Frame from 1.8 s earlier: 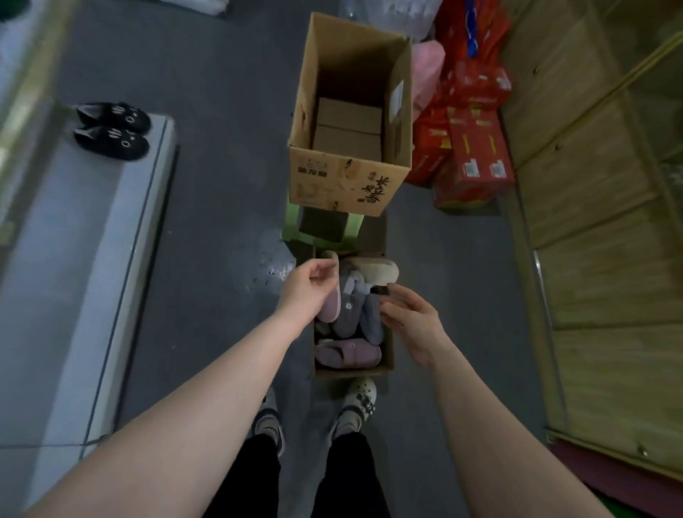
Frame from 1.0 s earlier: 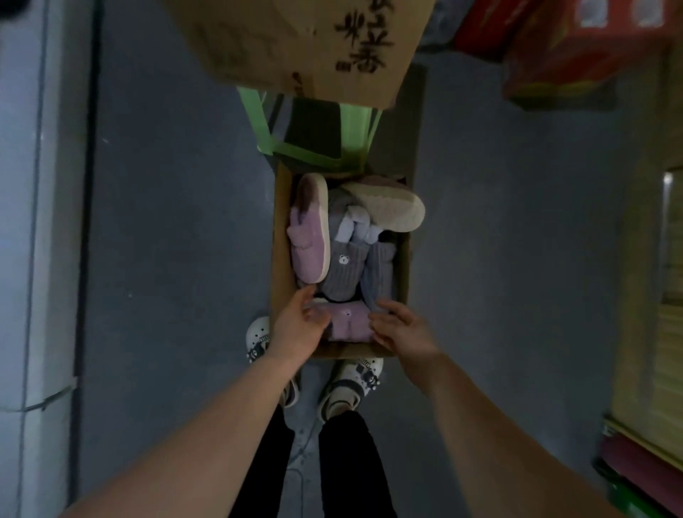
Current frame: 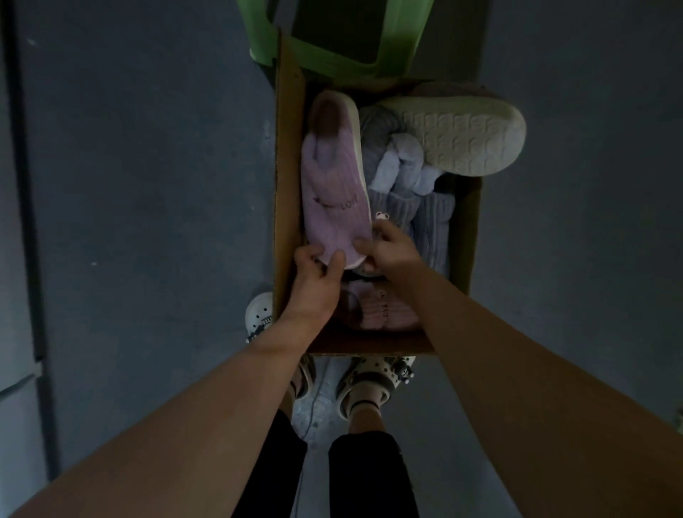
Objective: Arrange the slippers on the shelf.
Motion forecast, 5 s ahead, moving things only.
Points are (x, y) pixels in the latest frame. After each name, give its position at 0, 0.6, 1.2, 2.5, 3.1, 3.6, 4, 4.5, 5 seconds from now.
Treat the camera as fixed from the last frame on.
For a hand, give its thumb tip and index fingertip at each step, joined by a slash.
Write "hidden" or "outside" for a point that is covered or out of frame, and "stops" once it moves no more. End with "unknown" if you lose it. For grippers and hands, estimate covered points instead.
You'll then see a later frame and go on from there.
pink ribbed slipper: (335, 182) (366, 217) (357, 221) hidden hidden hidden hidden hidden hidden
left hand: (343, 252)/(324, 248) (342, 267)/(324, 238) (337, 266)/(319, 240) unknown
right hand: (355, 243)/(358, 232) (405, 312)/(397, 282) (388, 297)/(390, 292) unknown

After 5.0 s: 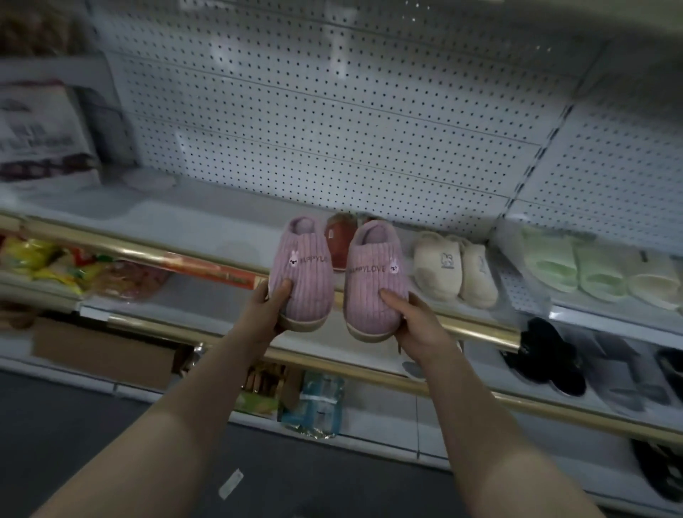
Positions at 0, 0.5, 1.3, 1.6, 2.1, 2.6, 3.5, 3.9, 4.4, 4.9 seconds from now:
pink ribbed slipper: (302, 274) (258, 225) (248, 219) (248, 222) (243, 216) (243, 216) hidden hidden hidden hidden
pink ribbed slipper: (375, 281) (318, 227) (286, 215) (288, 220) (283, 218) (283, 218) hidden hidden hidden hidden
left hand: (290, 282)/(295, 280) (244, 229)/(247, 231) (230, 212)/(224, 209) (233, 219)/(238, 217) (255, 209)/(261, 201) (320, 226)/(328, 220) outside outside outside outside
right hand: (380, 296)/(377, 286) (321, 238)/(323, 235) (285, 218)/(305, 220) (295, 230)/(301, 223) (305, 235)/(308, 218) (353, 257)/(364, 247) outside outside outside outside

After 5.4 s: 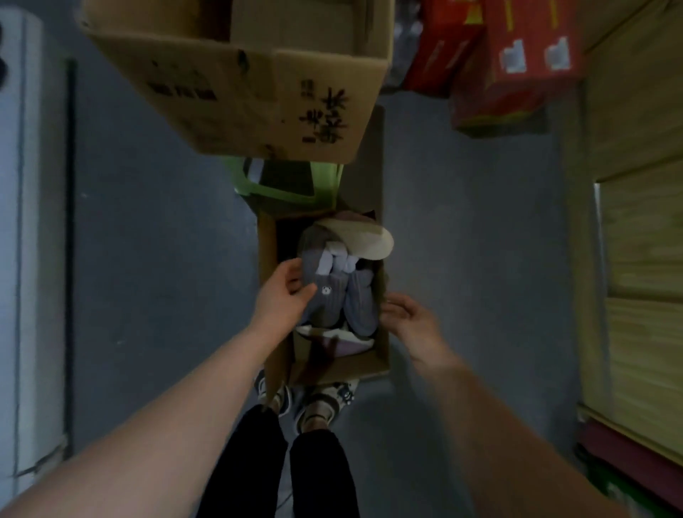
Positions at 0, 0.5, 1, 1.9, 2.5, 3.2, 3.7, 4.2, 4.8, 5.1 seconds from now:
pink ribbed slipper: (357, 236) (357, 236) (357, 236) (335, 251) (306, 262) (326, 251) stops
gray ribbed bear slipper: (323, 280) (321, 274) (322, 273) (323, 291) (323, 291) (320, 292) (320, 303) (309, 334) hidden hidden
gray ribbed bear slipper: (361, 299) (357, 288) (358, 284) (350, 315) (351, 301) (349, 309) (354, 304) (369, 335) (374, 420) outside
left hand: (314, 285)/(301, 261) (321, 308)/(298, 282) (319, 300)/(299, 279) (310, 276)/(311, 288) (302, 275)/(290, 264) (317, 305)/(286, 284) (310, 307)/(290, 303) (326, 328)/(297, 301) (226, 423)/(234, 380) outside
right hand: (385, 322)/(385, 304) (356, 306)/(363, 290) (347, 295)/(368, 281) (340, 280)/(342, 258) (363, 305)/(358, 290) (342, 307)/(363, 287) (347, 309)/(349, 305) (355, 326)/(371, 339) (398, 317)/(382, 333) (261, 444)/(289, 375)

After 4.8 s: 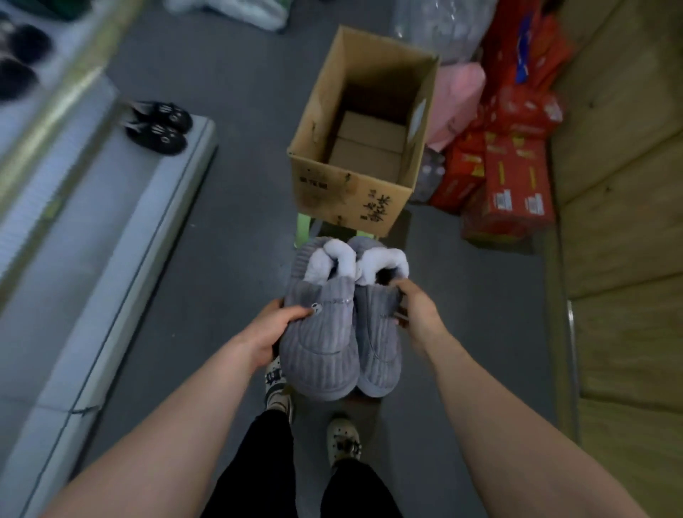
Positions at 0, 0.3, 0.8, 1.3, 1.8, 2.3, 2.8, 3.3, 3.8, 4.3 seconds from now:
gray ribbed bear slipper: (321, 323) (254, 402) outside outside outside (26, 202) (101, 183) (120, 193) (126, 196) (114, 196)
gray ribbed bear slipper: (379, 320) (348, 318) (66, 420) outside outside (89, 167) (117, 147) (140, 171) (140, 175) (128, 171)
left hand: (314, 313)/(316, 305) (259, 333)/(272, 326) outside outside outside (64, 232)/(69, 231) (112, 202)/(117, 203) (122, 200)/(122, 197) (129, 206)/(128, 201) (139, 190)/(130, 178)
right hand: (396, 288)/(388, 292) (355, 275)/(357, 277) (94, 374)/(174, 330) outside/(53, 406) (72, 290)/(83, 283) (122, 171)/(169, 187) (149, 162)/(164, 162) (164, 168)/(172, 169) (166, 175)/(170, 172) (171, 186)/(172, 174)

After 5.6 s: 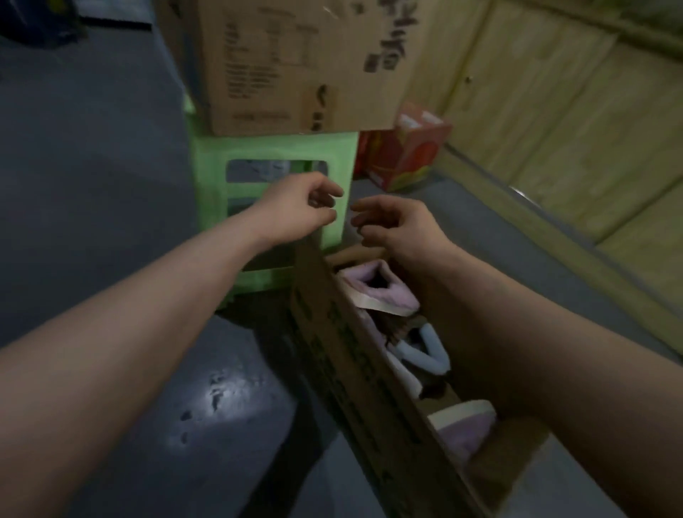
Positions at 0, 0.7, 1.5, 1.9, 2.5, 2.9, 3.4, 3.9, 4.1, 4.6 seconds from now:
gray plush rabbit slipper: hidden (371, 364) (389, 293) (332, 291) (312, 289) (271, 304) (260, 317) (247, 323) stops
gray plush rabbit slipper: hidden hidden (391, 386) (391, 386) (408, 334) (360, 323) (345, 322) (319, 316) stops
left hand: (337, 215)/(343, 194) (373, 310)/(380, 292) (380, 294)/(333, 260) (330, 288)/(304, 269) (307, 282)/(291, 267) (272, 308)/(269, 284) (254, 321)/(253, 304) (246, 320)/(243, 299) (252, 308)/(235, 288) (238, 300)/(232, 279)
right hand: (368, 234)/(355, 213) (396, 350)/(397, 330) (411, 298)/(409, 296) (381, 333)/(381, 335) (383, 310)/(384, 298) (348, 294)/(352, 275) (354, 298)/(357, 277) (339, 276)/(358, 260) (341, 280)/(353, 262) (317, 271)/(303, 262)

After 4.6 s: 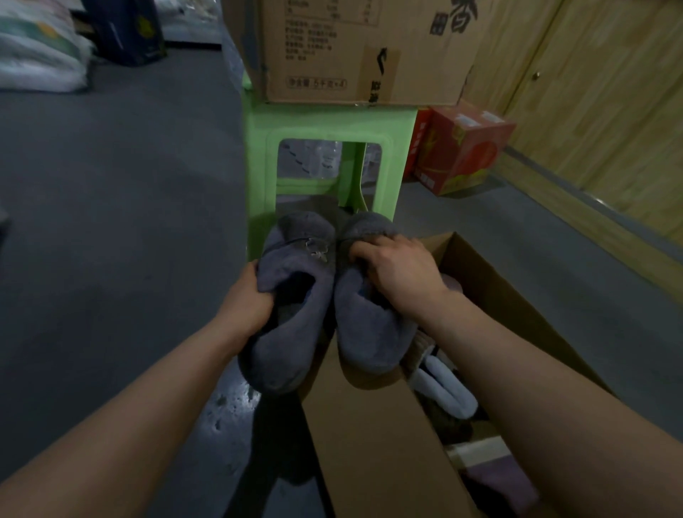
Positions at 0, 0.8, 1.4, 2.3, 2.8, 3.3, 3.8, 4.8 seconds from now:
gray plush rabbit slipper: (290, 302) (321, 325) (304, 337) (199, 358) outside outside outside hidden
gray plush rabbit slipper: (371, 294) (415, 326) (393, 304) (261, 313) outside outside outside hidden
left hand: (282, 282)/(277, 262) (299, 261)/(311, 252) (328, 305)/(324, 241) (233, 300)/(238, 282) outside outside outside (113, 238)/(118, 199)
right hand: (366, 257)/(351, 248) (406, 268)/(405, 291) (389, 267)/(393, 273) (251, 301)/(270, 286) outside outside outside (147, 241)/(139, 208)

